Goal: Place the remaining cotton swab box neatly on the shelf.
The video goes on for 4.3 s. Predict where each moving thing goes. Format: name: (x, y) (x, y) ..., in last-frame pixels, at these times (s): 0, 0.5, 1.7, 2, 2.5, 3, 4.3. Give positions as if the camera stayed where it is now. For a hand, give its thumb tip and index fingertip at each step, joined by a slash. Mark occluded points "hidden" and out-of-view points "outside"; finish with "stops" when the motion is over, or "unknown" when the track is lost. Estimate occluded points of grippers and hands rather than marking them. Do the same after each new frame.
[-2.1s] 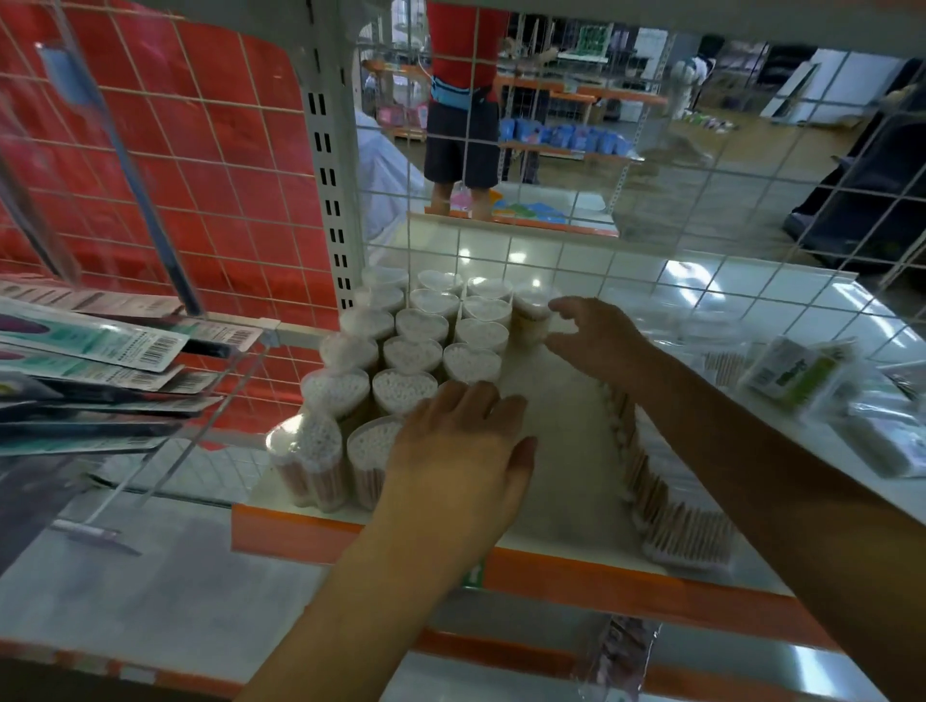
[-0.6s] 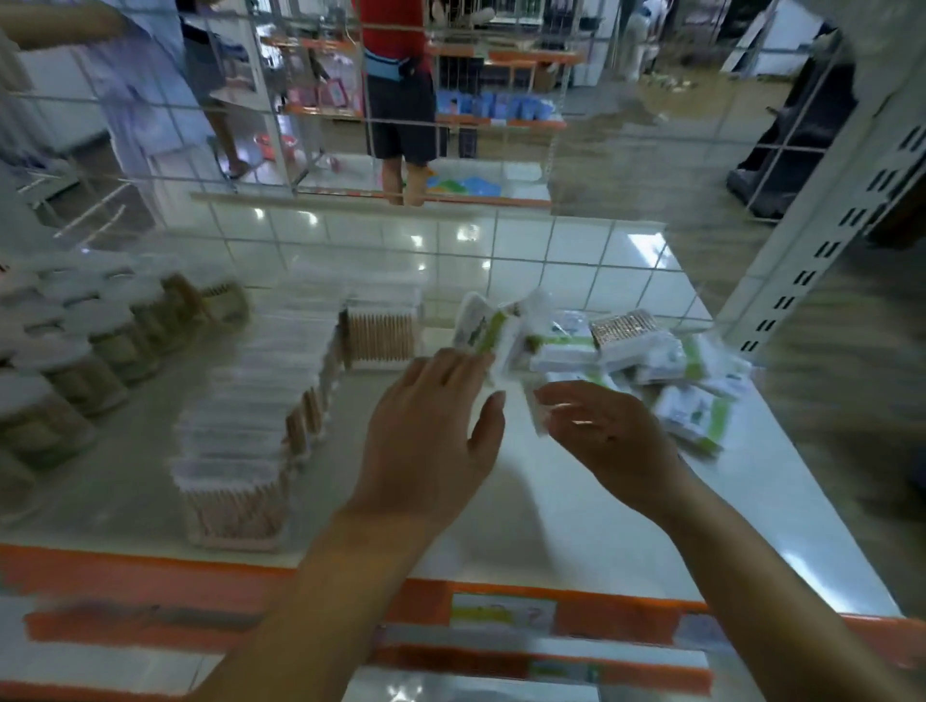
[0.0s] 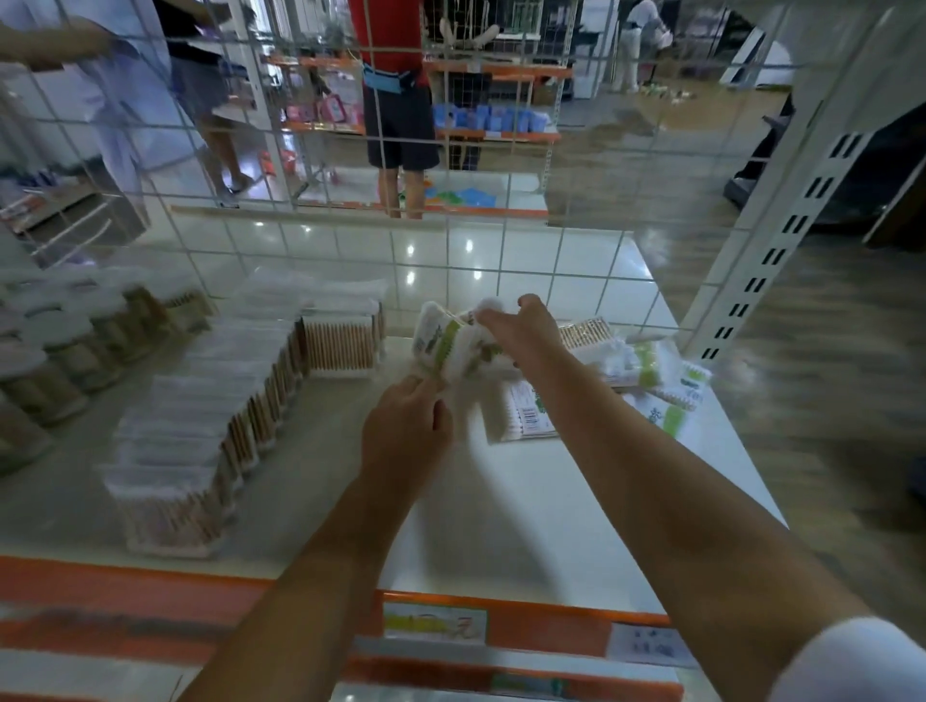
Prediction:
clear plastic cotton swab box: (485, 321) (474, 327) (486, 398) (472, 391) (470, 379) (477, 402) (352, 350)
left hand: (434, 409)/(440, 396) (438, 416)/(450, 409) (478, 415)/(490, 369) (471, 409)/(475, 368) (434, 378)/(448, 347) (480, 408)/(483, 376) (318, 375)/(338, 334)
right hand: (477, 306)/(514, 299) (460, 315)/(485, 316) (511, 378)/(517, 347) (503, 371)/(509, 372) (489, 391)/(465, 371) (508, 416)/(459, 399) (365, 361)/(389, 295)

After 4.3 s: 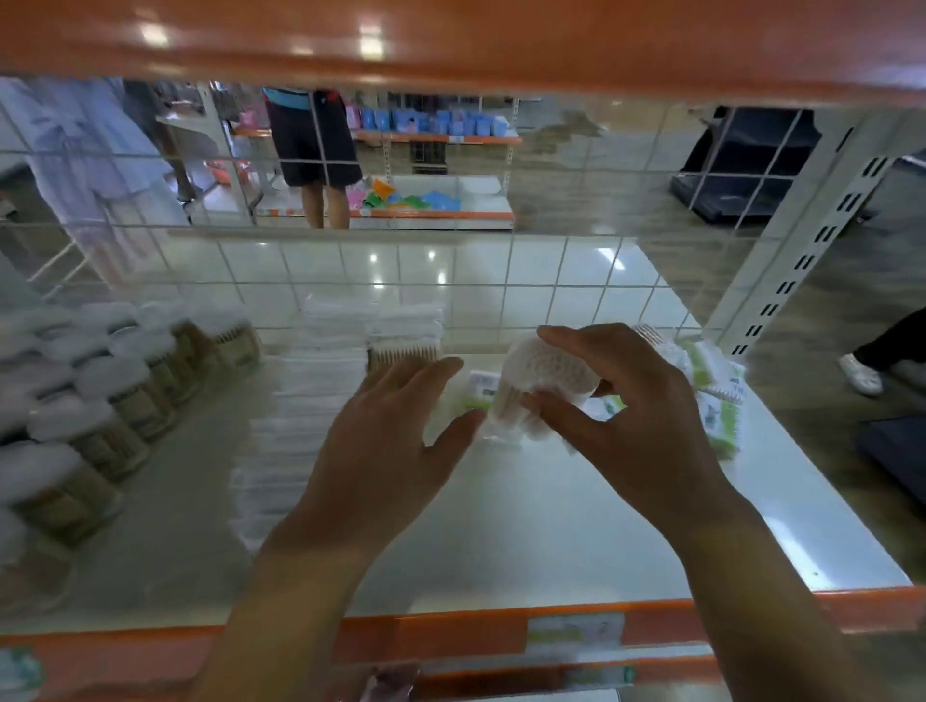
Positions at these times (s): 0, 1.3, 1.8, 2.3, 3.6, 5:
clear plastic cotton swab box: (538, 388) (195, 350) (210, 375) stops
left hand: (484, 412)/(467, 366) (30, 433)/(42, 387) outside/(8, 400) outside/(6, 413) (7, 460)/(25, 417) (483, 452)/(473, 381)
right hand: (527, 394)/(534, 329) (163, 362)/(187, 304) (187, 372)/(199, 346) (191, 361)/(198, 344) (173, 368)/(204, 326) (468, 414)/(464, 363)

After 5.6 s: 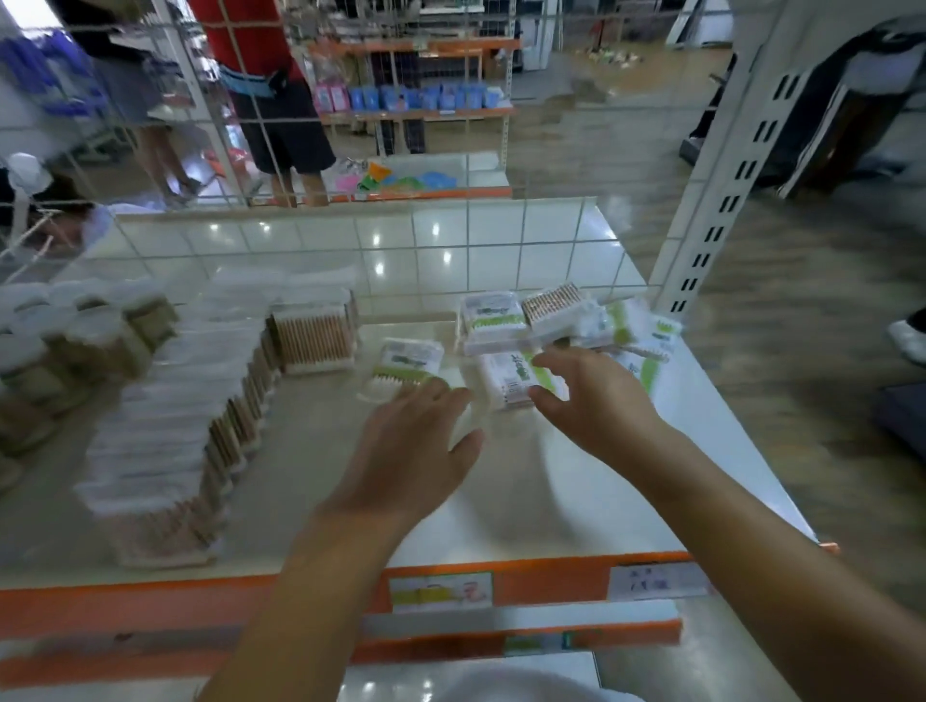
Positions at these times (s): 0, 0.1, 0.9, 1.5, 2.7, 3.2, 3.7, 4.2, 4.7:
green-label cotton swab packet: (517, 376) (517, 376) (520, 381) (535, 374) (500, 370) (509, 364) (533, 381) (436, 342) (293, 334)
left hand: (485, 425)/(469, 398) (509, 428)/(493, 404) (495, 419)/(495, 424) (501, 401)/(487, 383) (483, 401)/(477, 378) (500, 403)/(490, 375) (524, 422)/(524, 412) (403, 376)/(403, 378) (230, 352)/(241, 359)
right hand: (530, 378)/(529, 347) (546, 377)/(547, 350) (544, 371)/(541, 364) (551, 367)/(568, 336) (561, 383)/(548, 369) (560, 362)/(539, 366) (540, 385)/(530, 378) (444, 336)/(451, 312) (317, 317)/(332, 291)

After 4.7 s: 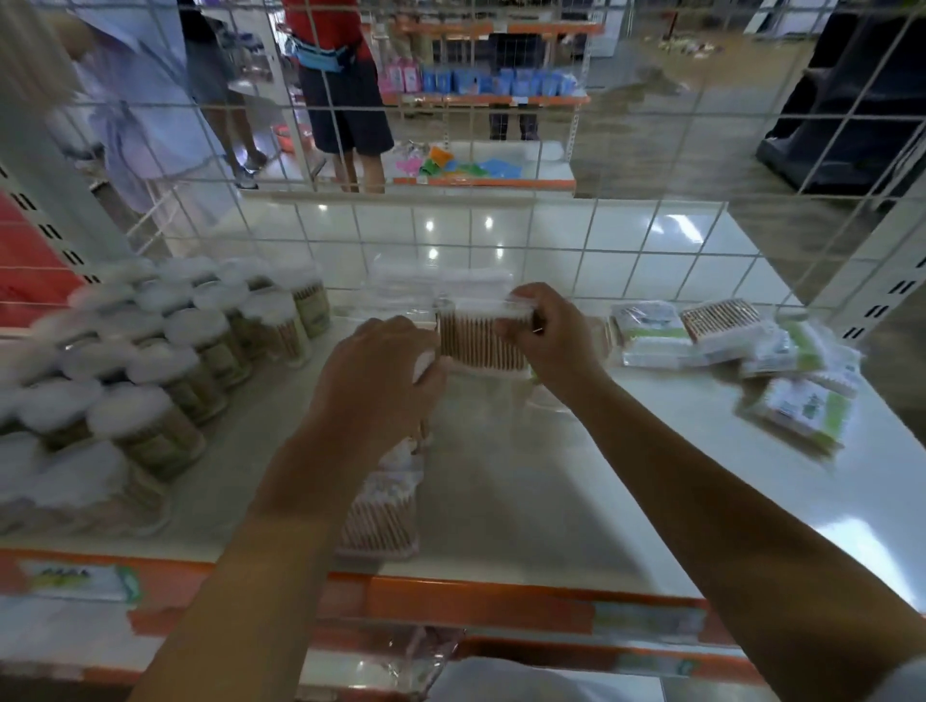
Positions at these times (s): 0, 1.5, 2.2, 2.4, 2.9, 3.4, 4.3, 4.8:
green-label cotton swab packet: (557, 391) (556, 365) (558, 365) (577, 372) (597, 360) (550, 407) (574, 360) (567, 349)
left hand: (451, 352)/(433, 355) (554, 398)/(541, 382) (552, 417)/(545, 381) (560, 392)/(549, 349) (576, 399)/(569, 356) (561, 386)/(568, 332) (541, 384)/(550, 358) (538, 392)/(546, 368)
right hand: (496, 318)/(509, 291) (567, 371)/(564, 341) (555, 385)/(574, 326) (582, 380)/(581, 335) (600, 368)/(622, 318) (563, 401)/(561, 364) (624, 367)/(596, 328) (592, 355)/(607, 323)

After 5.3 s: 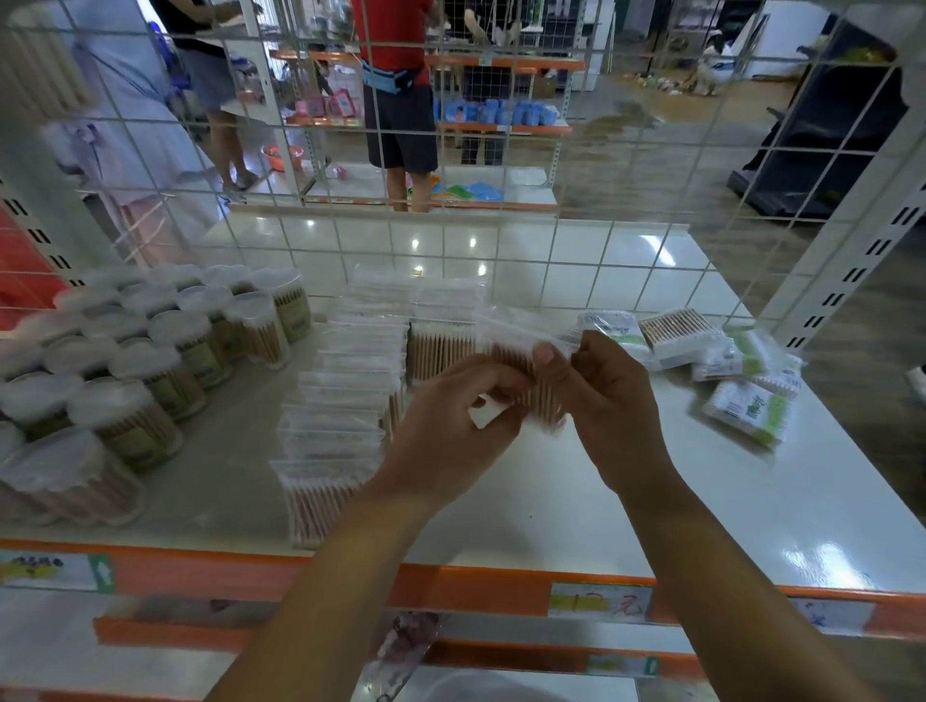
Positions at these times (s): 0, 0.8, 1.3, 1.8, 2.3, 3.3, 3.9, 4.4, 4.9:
green-label cotton swab packet: (524, 369) (457, 372) (441, 369) (458, 371) stops
green-label cotton swab packet: (750, 412) (750, 412) (750, 412) (750, 412) (750, 412) (741, 409) (752, 420) (773, 383) (738, 376)
left hand: (527, 404)/(538, 388) (345, 393)/(349, 361) (350, 402)/(355, 367) (468, 386)/(467, 356) (608, 419)/(597, 386) (724, 404)/(715, 396) (729, 423)/(718, 406) (750, 404)/(715, 363) (738, 392)/(728, 351)
right hand: (540, 347)/(534, 355) (474, 354)/(475, 346) (462, 348)/(467, 325) (484, 402)/(478, 376) (605, 419)/(592, 392) (781, 424)/(780, 400) (758, 445)/(790, 389) (782, 403)/(827, 384) (790, 392)/(798, 375)

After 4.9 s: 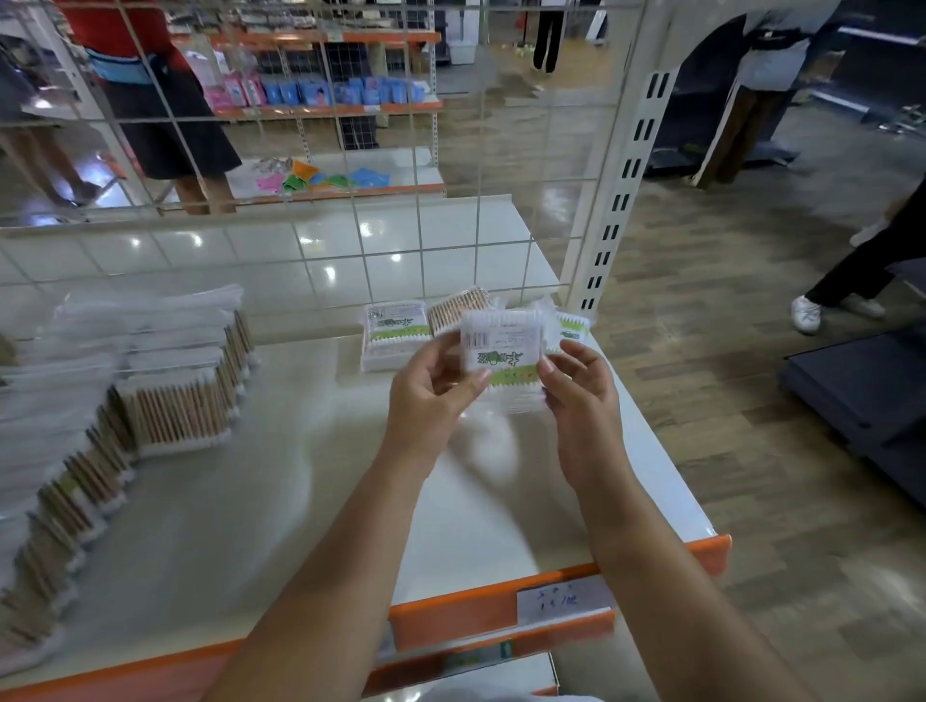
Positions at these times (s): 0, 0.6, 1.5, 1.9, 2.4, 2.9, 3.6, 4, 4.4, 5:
green-label cotton swab packet: (503, 355) (468, 390) (487, 368) (494, 370) (472, 386) (229, 410) (155, 431) (168, 426) stops
left hand: (493, 374)/(477, 332) (477, 372)/(457, 327) (471, 411)/(463, 379) (486, 417)/(491, 391) (416, 402)/(422, 385) (111, 380)/(142, 364) (56, 424)/(55, 414) (47, 415)/(55, 390) (161, 406)/(177, 379) (371, 400)/(372, 377)
right hand: (538, 366)/(555, 344) (491, 393)/(488, 378) (513, 381)/(518, 374) (512, 371)/(487, 389) (478, 379)/(487, 362) (260, 405)/(251, 373) (186, 415)/(207, 352) (185, 412)/(237, 349) (302, 389)/(338, 347) (457, 364)/(467, 348)

